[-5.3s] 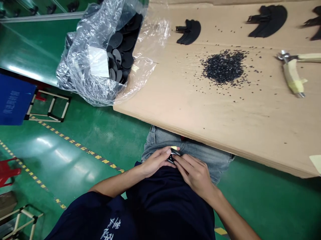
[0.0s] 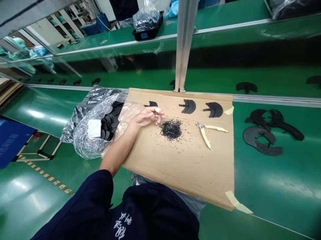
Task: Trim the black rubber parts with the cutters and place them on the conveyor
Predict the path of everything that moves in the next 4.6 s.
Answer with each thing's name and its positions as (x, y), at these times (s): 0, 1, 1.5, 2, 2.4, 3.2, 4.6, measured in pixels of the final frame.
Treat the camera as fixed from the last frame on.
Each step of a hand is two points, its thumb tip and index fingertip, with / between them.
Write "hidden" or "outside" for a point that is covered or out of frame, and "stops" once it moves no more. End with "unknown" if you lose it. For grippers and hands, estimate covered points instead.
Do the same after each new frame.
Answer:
left hand: (156, 111)/(160, 113) (147, 95)/(154, 100) (145, 96)/(154, 100) (167, 115)/(171, 114) (190, 150)/(190, 149) (186, 148)/(191, 153) (180, 148)/(185, 148)

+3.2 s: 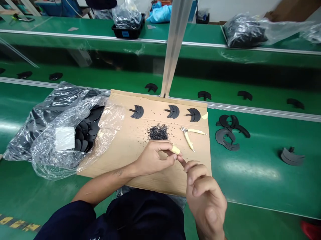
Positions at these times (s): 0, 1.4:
left hand: (176, 154)/(182, 158) (171, 153)/(176, 154)

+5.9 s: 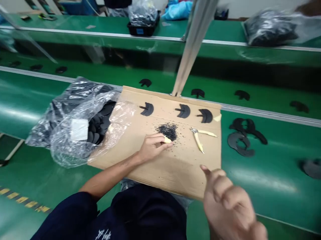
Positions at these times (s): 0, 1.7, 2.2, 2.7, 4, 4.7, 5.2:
black curved rubber part with stem: (145, 82) (145, 82) (144, 76) (148, 136) (167, 139) (172, 127) (172, 127)
black oval rubber disc: hidden hidden hidden hidden (136, 123) (165, 131) (169, 138)
left hand: (176, 144)/(173, 146) (127, 109)/(129, 108) (138, 76)/(141, 73) (149, 137)/(155, 141) (135, 120)/(137, 120) (166, 124)/(168, 120) (169, 131)/(175, 125)

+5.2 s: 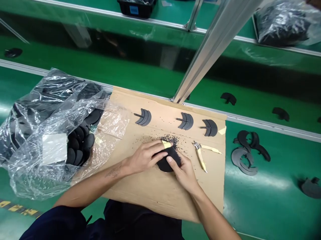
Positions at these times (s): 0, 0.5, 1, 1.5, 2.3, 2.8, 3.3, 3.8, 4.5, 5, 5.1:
yellow-handled cutters: (202, 152) (202, 152) (202, 152) (202, 152) (202, 152) (201, 150) (181, 161) (178, 159) (176, 159) (178, 172) (179, 174)
black curved rubber part with stem: (173, 159) (178, 157) (171, 164) (170, 164) (170, 164) (158, 158) (162, 152) (165, 149) (168, 150) (171, 150) (170, 153)
black oval rubber disc: (167, 161) (171, 158) (168, 165) (167, 167) (166, 163) (156, 155) (157, 154) (158, 155) (161, 156) (163, 151) (161, 155)
left hand: (167, 153)/(175, 145) (168, 152)/(170, 144) (172, 167)/(178, 155) (171, 167)/(175, 160) (169, 162)/(173, 154) (165, 157)/(164, 146) (163, 156)/(164, 149) (164, 159)/(166, 152) (161, 157)/(167, 152) (161, 152)/(161, 142) (163, 156)/(166, 147)
right hand: (166, 156)/(163, 154) (172, 154)/(170, 151) (171, 163)/(168, 161) (170, 164)/(167, 161) (173, 166)/(173, 154) (199, 153)/(204, 143) (175, 159)/(173, 149) (173, 160)/(173, 150) (173, 158)/(174, 151) (173, 172)/(169, 161) (172, 176)/(169, 164)

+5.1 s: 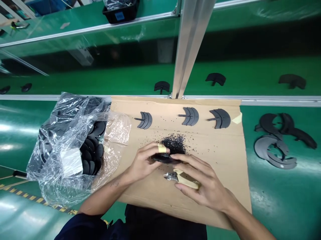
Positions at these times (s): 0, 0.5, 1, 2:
yellow-handled cutters: (183, 179) (187, 164) (185, 164) (189, 158)
black curved rubber part with stem: (166, 158) (168, 162) (169, 165) (163, 157)
black oval rubber disc: (164, 159) (166, 164) (168, 167) (160, 158)
left hand: (166, 158)/(168, 149) (168, 163)/(172, 155) (168, 165)/(174, 155) (164, 163)/(167, 154)
right hand: (177, 181)/(172, 168) (184, 162)/(181, 152) (185, 163)/(180, 153) (189, 157)/(186, 152)

